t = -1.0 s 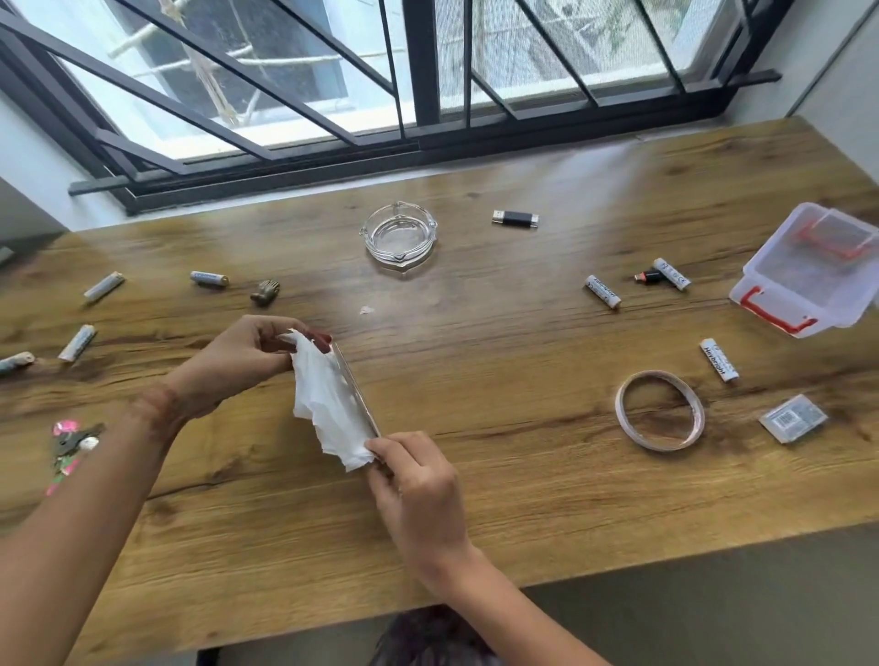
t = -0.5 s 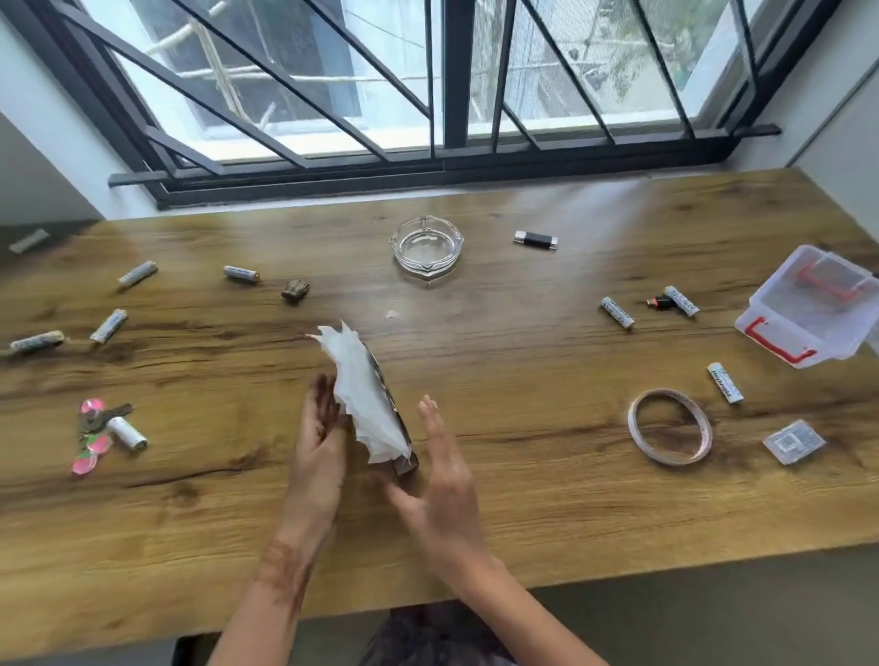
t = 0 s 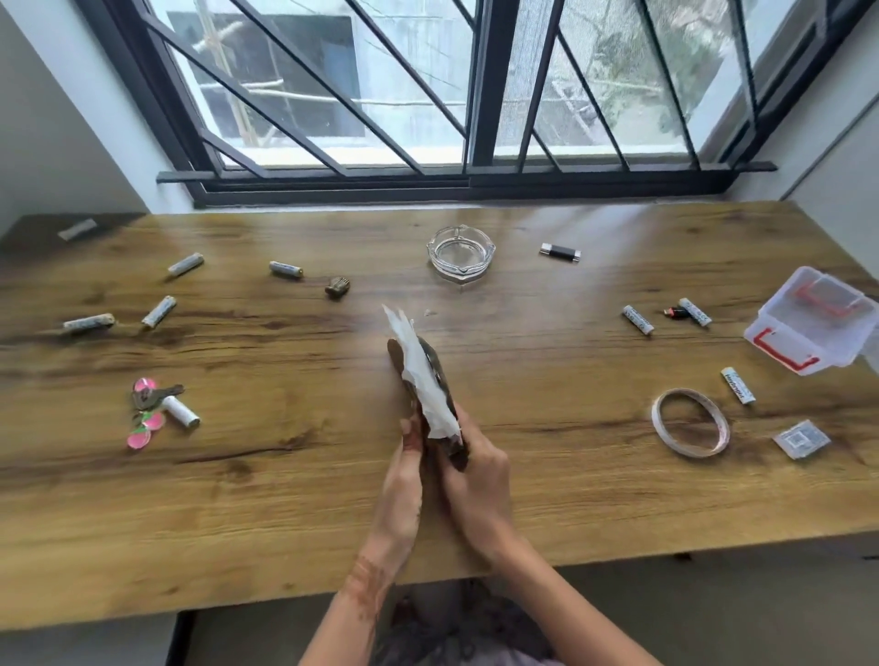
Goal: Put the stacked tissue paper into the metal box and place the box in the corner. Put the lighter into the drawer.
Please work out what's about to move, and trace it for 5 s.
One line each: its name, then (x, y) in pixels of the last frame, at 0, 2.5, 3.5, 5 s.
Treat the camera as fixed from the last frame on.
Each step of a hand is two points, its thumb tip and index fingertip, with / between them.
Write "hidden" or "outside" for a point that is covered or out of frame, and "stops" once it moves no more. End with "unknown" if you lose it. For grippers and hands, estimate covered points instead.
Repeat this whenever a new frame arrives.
metal holder with white tissues: (426, 387) (831, 208) stops
small black adapter: (674, 312) (674, 312) (674, 312) (618, 271)
left hand: (423, 411)/(441, 402) (858, 188)/(836, 214) (689, 275)/(722, 278) (567, 280)/(598, 288)
right hand: (433, 441)/(445, 393) (825, 235)/(833, 227) (748, 281)/(758, 262) (631, 264)/(615, 273)

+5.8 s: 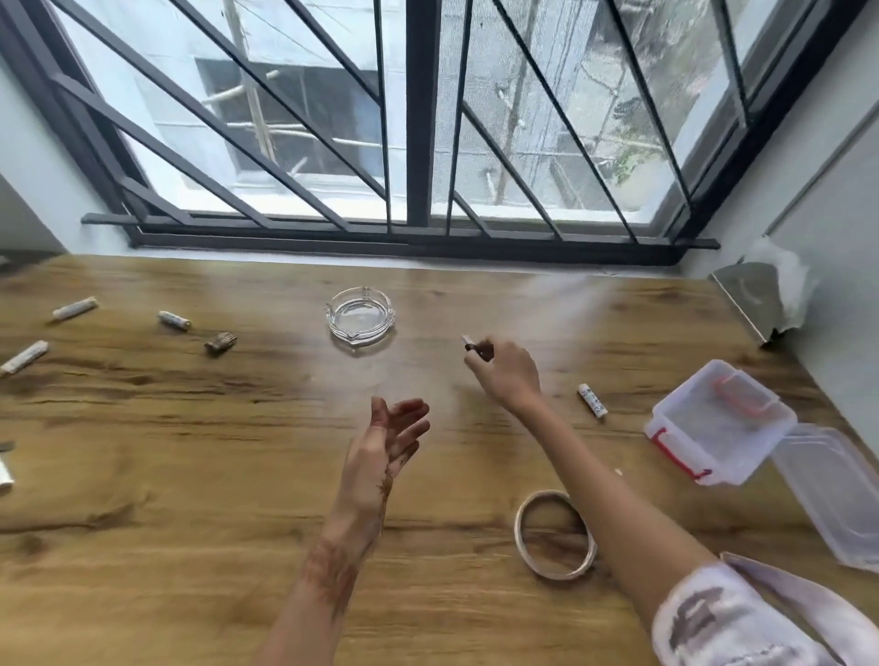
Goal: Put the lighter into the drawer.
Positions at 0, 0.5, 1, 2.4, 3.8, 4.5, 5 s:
long black stick lighter with silver ends: (477, 347) (587, 545) outside outside outside outside outside
left hand: (378, 394)/(426, 401) (421, 599)/(489, 633) outside outside outside outside outside
right hand: (469, 351)/(473, 355) (574, 545)/(561, 533) outside outside outside outside outside

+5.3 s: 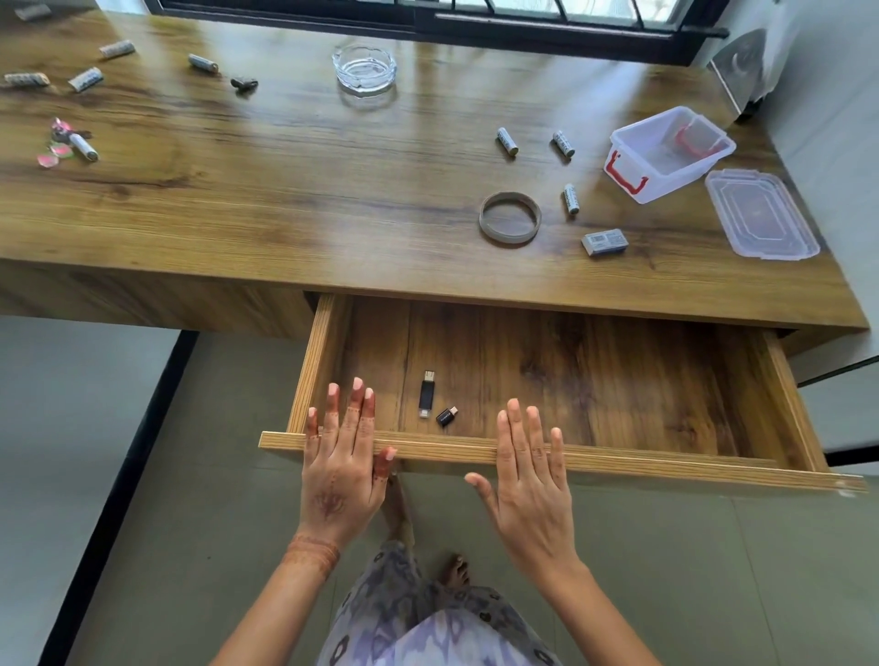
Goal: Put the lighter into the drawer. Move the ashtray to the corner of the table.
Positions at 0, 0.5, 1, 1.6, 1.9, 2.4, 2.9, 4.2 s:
wooden drawer: (556, 395) (554, 358) (550, 320) (551, 315) (552, 317) (552, 317) hidden hidden
clear glass ashtray: (364, 70) (364, 70) (364, 70) (364, 70) (364, 70) (364, 70) (364, 70) (443, 44)
left hand: (388, 435)/(362, 388) (419, 387)/(371, 324) (402, 320)/(387, 262) (384, 316)/(389, 260) (422, 305)/(379, 256) (401, 160)/(350, 103) (365, 59)/(318, 26) (417, 23)/(410, 20)
right hand: (470, 467)/(507, 413) (474, 395)/(509, 343) (487, 321)/(512, 273) (512, 306)/(517, 270) (473, 322)/(514, 267) (440, 186)/(482, 137) (387, 58)/(422, 21) (468, 48)/(482, 28)

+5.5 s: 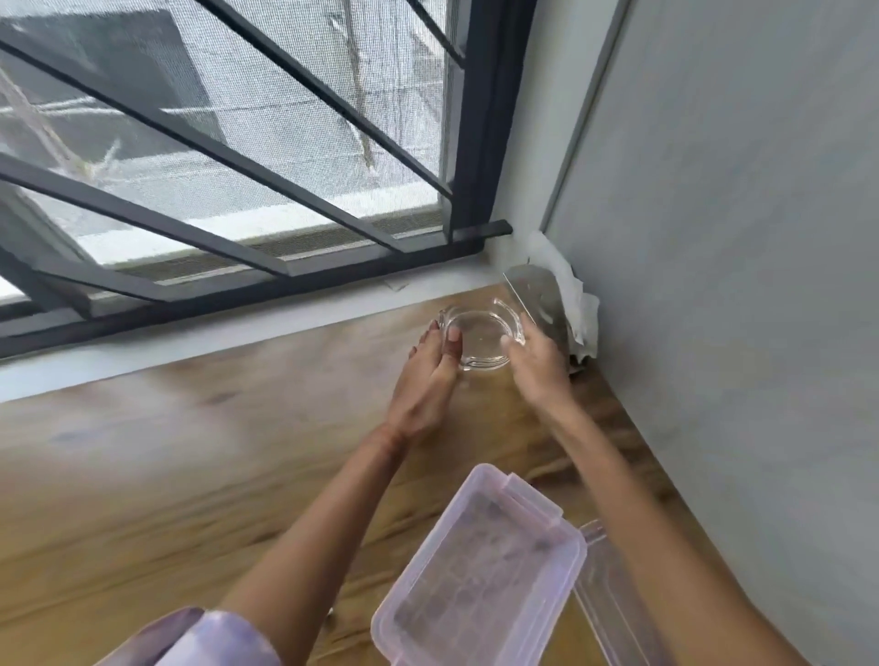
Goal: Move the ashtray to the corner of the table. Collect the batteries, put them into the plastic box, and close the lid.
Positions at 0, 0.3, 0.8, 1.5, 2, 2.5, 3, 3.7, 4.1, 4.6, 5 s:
clear plastic box with red handles: (481, 577) (481, 577) (481, 577) (457, 573) outside outside outside outside outside outside outside
white AA battery: (195, 646) (195, 646) (195, 646) (195, 646) (195, 646) (195, 646) (195, 646) (183, 637) (145, 658) outside outside
white AA battery: (309, 592) (309, 592) (309, 592) (309, 592) (309, 592) (309, 592) (309, 592) (309, 592) (301, 580) (139, 655) outside
left hand: (457, 329)/(455, 311) (455, 327)/(453, 311) (380, 422)/(391, 385) outside/(365, 585) outside outside outside outside outside outside outside
right hand: (504, 336)/(500, 304) (503, 336)/(507, 305) (505, 375)/(517, 337) (548, 510)/(535, 471) outside/(174, 647) outside outside outside/(193, 623) (295, 630)/(301, 598) outside outside

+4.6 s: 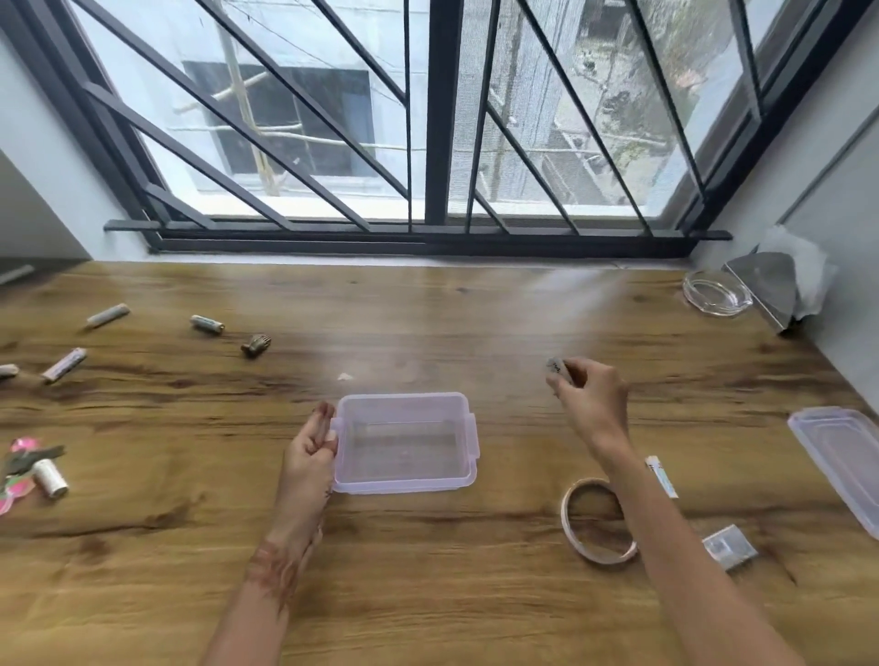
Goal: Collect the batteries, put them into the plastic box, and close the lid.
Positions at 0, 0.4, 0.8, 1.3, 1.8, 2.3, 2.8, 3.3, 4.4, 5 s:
white AA battery: (556, 369) (371, 437) (353, 445) stops
white AA battery: (564, 372) (383, 433) (367, 440) stops
white AA battery: (662, 477) (662, 477) (662, 477) (662, 477) (654, 467) (597, 432) (390, 435) (381, 442) hidden (378, 441)
white AA battery: (207, 324) (207, 324) (207, 324) (207, 324) (207, 324) (207, 324) (207, 324) (207, 324) (202, 319) (198, 378)
white AA battery: (49, 478) (49, 478) (49, 478) (49, 478) (49, 478) (49, 478) (49, 478) (49, 478) hidden (85, 427)
left hand: (335, 427)/(328, 398) (343, 458)/(337, 408) (347, 460)/(337, 413) (348, 461)/(338, 413) (348, 466)/(336, 415) (352, 466)/(335, 416) (366, 488)/(333, 414) (365, 476)/(336, 416) (89, 471)/(46, 466) (102, 425)/(75, 433)
right hand: (549, 373)/(549, 369) (370, 447)/(371, 437) (363, 434)/(376, 437) (418, 410)/(417, 402) (650, 467)/(660, 448) (597, 437)/(599, 425) (384, 436)/(390, 432) (397, 432)/(391, 417) (180, 323)/(186, 324) (162, 373)/(165, 363)

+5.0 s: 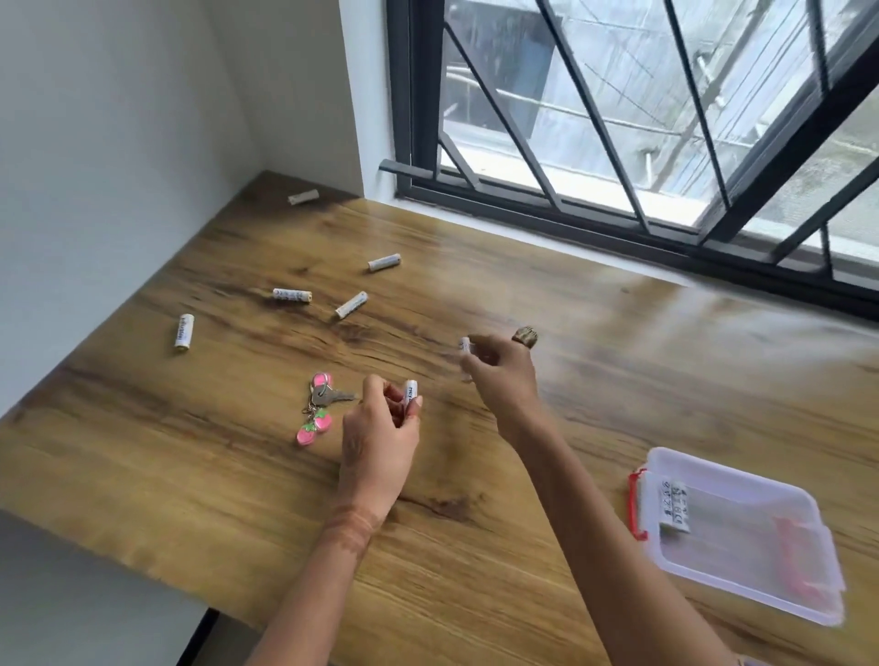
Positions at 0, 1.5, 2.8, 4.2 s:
white AA battery: (467, 357) (705, 515) hidden hidden
white AA battery: (409, 395) (729, 538) hidden hidden
white AA battery: (352, 305) (352, 305) (345, 310) (407, 348)
white AA battery: (291, 295) (291, 295) (291, 295) (312, 300)
white AA battery: (184, 331) (184, 331) (184, 331) (301, 303)
left hand: (417, 395)/(400, 399) (744, 580)/(672, 462) (277, 344)/(265, 332) (301, 301)/(304, 286)
right hand: (461, 352)/(460, 340) (729, 508)/(719, 488) (361, 314)/(342, 292) (402, 346)/(400, 336)

